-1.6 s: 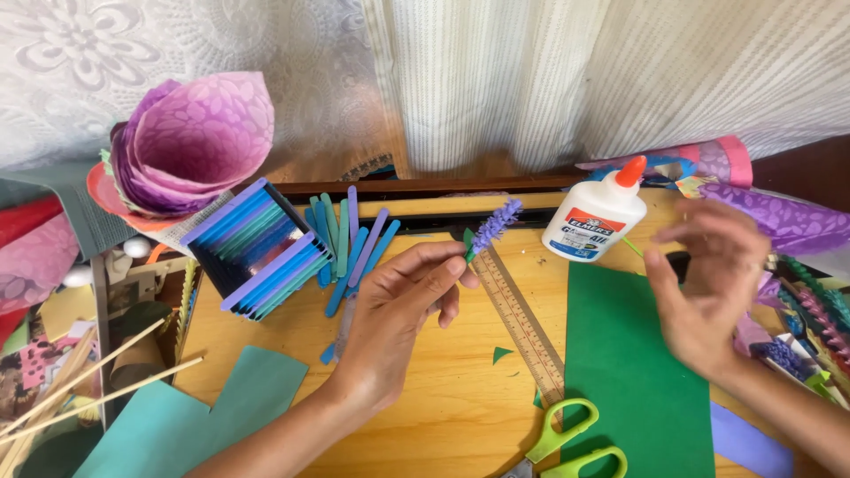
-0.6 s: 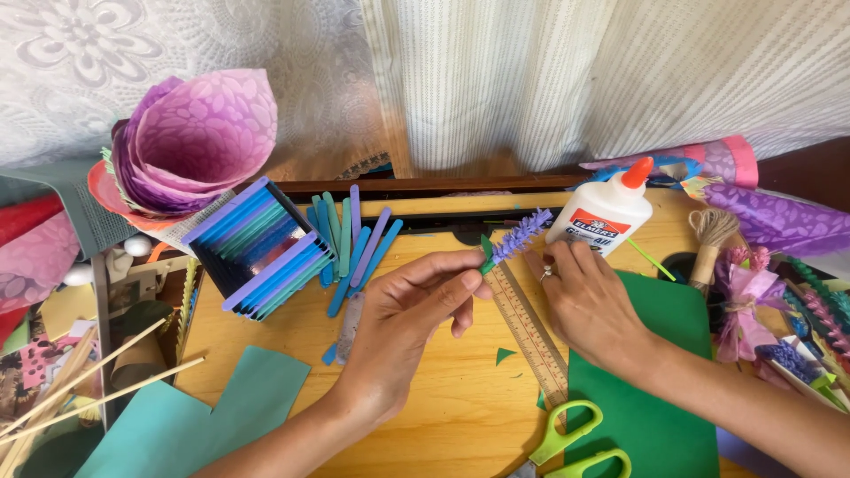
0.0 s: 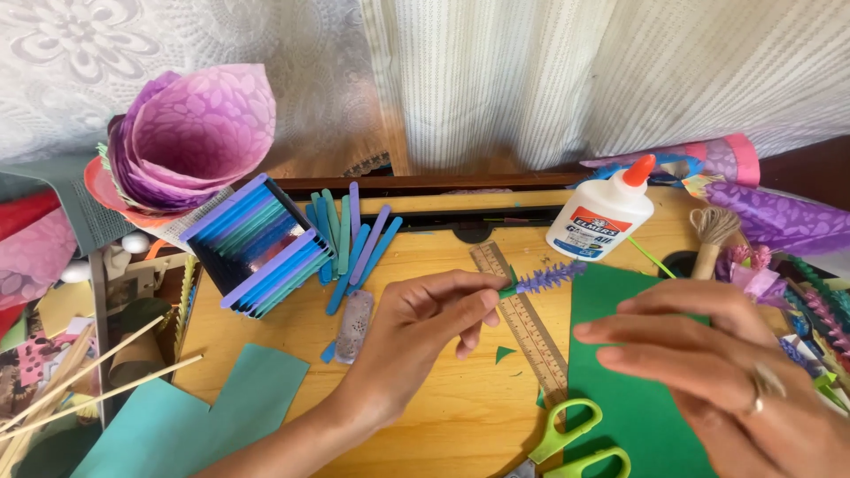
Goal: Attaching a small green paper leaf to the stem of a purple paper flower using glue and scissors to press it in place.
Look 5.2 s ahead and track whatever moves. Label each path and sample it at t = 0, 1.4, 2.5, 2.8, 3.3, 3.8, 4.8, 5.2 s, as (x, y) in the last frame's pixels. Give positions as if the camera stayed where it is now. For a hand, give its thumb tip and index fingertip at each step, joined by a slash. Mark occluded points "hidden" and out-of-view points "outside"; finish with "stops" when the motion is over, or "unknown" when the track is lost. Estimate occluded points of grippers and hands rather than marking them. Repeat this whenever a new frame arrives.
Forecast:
purple paper flower with green stem and leaf: (529, 284) (525, 301) (525, 299) (514, 311) (522, 322) (524, 330) (548, 320) (540, 315)
left hand: (488, 297)/(509, 286) (501, 313)/(518, 305) (500, 314)/(520, 298) (507, 319)/(523, 301) (505, 321)/(526, 317) (507, 320)/(526, 319) (526, 338)/(539, 327) (520, 337)/(521, 324)
right hand: (669, 377)/(605, 344) (605, 322)/(526, 290) (567, 310)/(576, 317) (574, 342)/(529, 316) (544, 342)/(507, 318) (521, 357)/(500, 325) (573, 308)/(578, 233) (637, 299)/(633, 217)

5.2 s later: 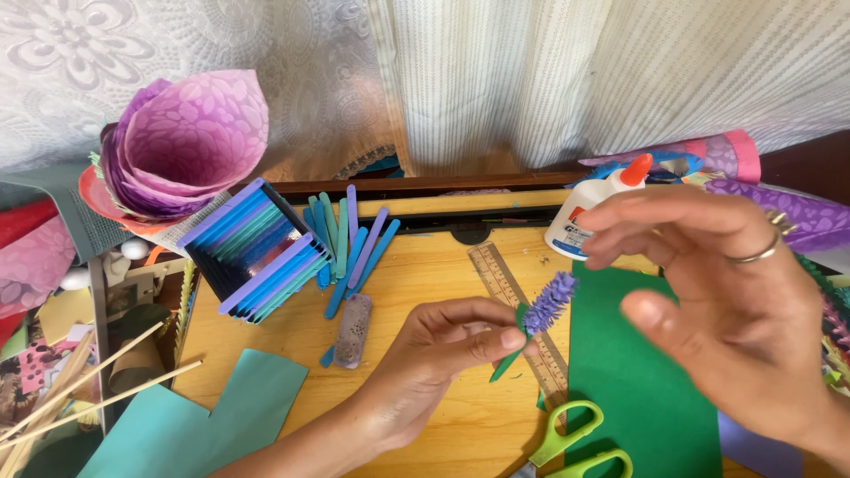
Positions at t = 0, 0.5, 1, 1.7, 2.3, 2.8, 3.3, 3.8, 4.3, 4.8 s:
purple paper flower with green stem and leaf: (538, 317) (520, 323) (508, 315) (527, 336) (569, 439) (545, 454) (533, 458) (532, 458) (532, 458) (535, 444)
left hand: (518, 341)/(520, 327) (504, 338)/(508, 329) (496, 330)/(497, 317) (509, 345)/(510, 329) (539, 427)/(551, 414) (519, 444)/(539, 439) (509, 455)/(527, 445) (508, 454)/(523, 448) (512, 456)/(525, 450) (512, 438)/(532, 421)
right hand: (635, 301)/(630, 219) (516, 358)/(557, 351) (509, 342)/(558, 343) (519, 350)/(553, 337) (558, 353)/(566, 322) (543, 427)/(539, 389) (530, 449)/(520, 427) (530, 426)/(516, 416) (530, 433)/(509, 408) (521, 389)/(510, 380)

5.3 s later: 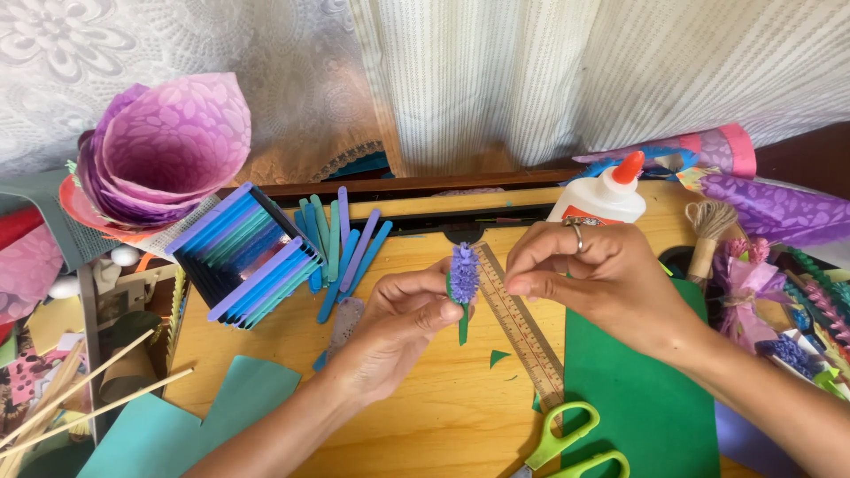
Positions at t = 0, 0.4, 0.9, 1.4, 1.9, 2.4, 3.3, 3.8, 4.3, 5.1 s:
purple paper flower with green stem and leaf: (464, 285) (463, 289) (458, 284) (437, 242) (458, 264) (460, 251) (461, 258) (449, 266) (450, 276) (454, 277)
left hand: (460, 309)/(465, 297) (460, 311)/(462, 298) (457, 306)/(462, 297) (435, 265)/(438, 253) (447, 288)/(455, 282) (451, 281)/(463, 270) (446, 281)/(459, 270) (449, 284)/(457, 270) (452, 293)/(457, 277) (450, 293)/(458, 277)
right hand: (511, 287)/(513, 287) (517, 258)/(537, 263) (489, 268)/(485, 267) (478, 282)/(463, 287) (450, 325)/(438, 316) (459, 302)/(451, 313) (451, 307)/(440, 306) (451, 311)/(442, 312) stops

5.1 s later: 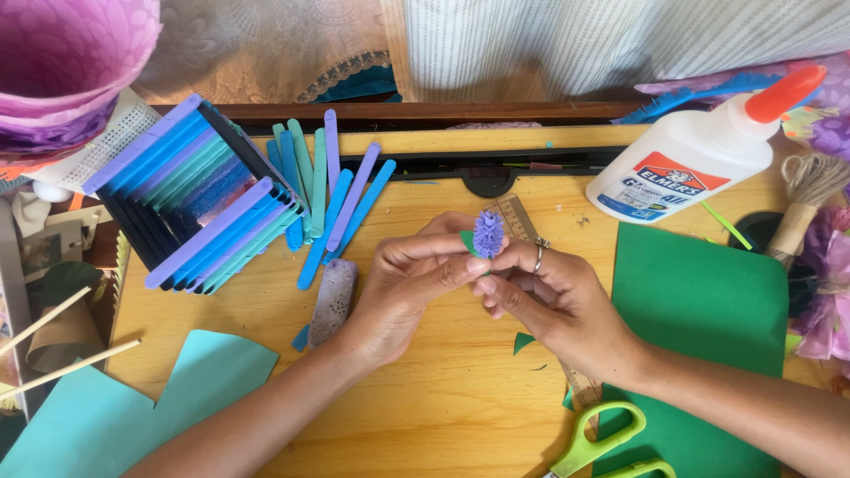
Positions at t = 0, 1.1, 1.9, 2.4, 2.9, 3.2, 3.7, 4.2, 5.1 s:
purple paper flower with green stem and leaf: (487, 240) (479, 236) (458, 207) (476, 227) (533, 297) (526, 283) (471, 218) (485, 237) (489, 241)
left hand: (485, 265)/(496, 242) (476, 258)/(490, 236) (455, 238)/(457, 216) (466, 254)/(462, 235) (501, 296)/(508, 291) (500, 294)/(496, 281) (461, 245)/(450, 260) (474, 257)/(460, 269) (479, 261)/(468, 270)
right hand: (481, 283)/(472, 284) (480, 286)/(472, 287) (493, 286)/(468, 269) (496, 285)/(468, 270) (492, 295)/(482, 270) (494, 290)/(502, 280) (546, 258)/(531, 223) stops

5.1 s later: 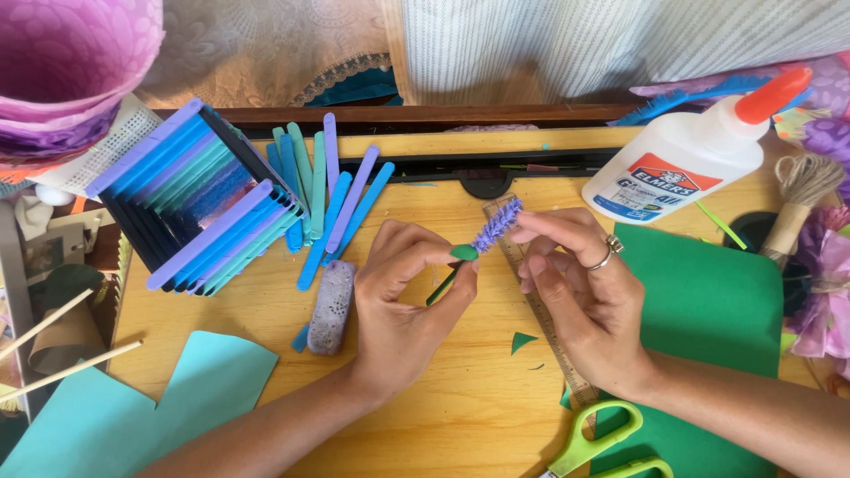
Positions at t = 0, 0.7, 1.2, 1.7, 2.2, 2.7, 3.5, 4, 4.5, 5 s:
purple paper flower with green stem and leaf: (485, 240) (486, 242) (506, 263) (564, 352) (585, 410) (588, 436) (464, 213) (469, 214) (473, 219) (479, 222)
left hand: (475, 260)/(464, 269) (476, 263)/(469, 269) (489, 283)/(488, 279) (530, 349)/(529, 338) (541, 399)/(557, 381) (562, 425)/(564, 409) (458, 243)/(452, 251) (459, 244)/(450, 253) (463, 247)/(458, 251) (469, 251)/(461, 252)
right hand: (540, 262)/(521, 220) (534, 259)/(521, 226) (546, 251)/(563, 230) (543, 242)/(549, 220) (544, 244)/(543, 226) (544, 244)/(540, 226) (534, 250)/(518, 234) (519, 271)/(491, 240) (516, 270)/(488, 236) (517, 269)/(494, 233)

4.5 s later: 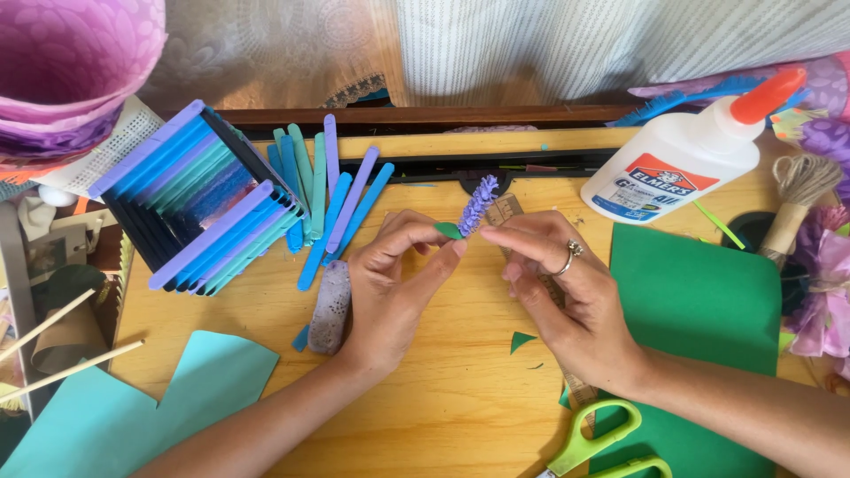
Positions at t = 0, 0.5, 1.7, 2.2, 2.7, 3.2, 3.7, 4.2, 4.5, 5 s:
purple paper flower with green stem and leaf: (471, 218) (477, 221) (483, 228) (485, 227) (486, 236) (491, 238) (488, 236) (492, 246) stops
left hand: (461, 246)/(456, 250) (468, 250)/(460, 251) (471, 255)/(463, 261) (472, 254)/(463, 263) (475, 260)/(469, 267) (480, 263)/(477, 264) stops
right hand: (514, 268)/(486, 235) (515, 267)/(492, 232) (520, 264)/(497, 237) (536, 269)/(522, 251) (533, 269)/(520, 248) (530, 272)/(514, 244) (532, 272)/(516, 250) stops

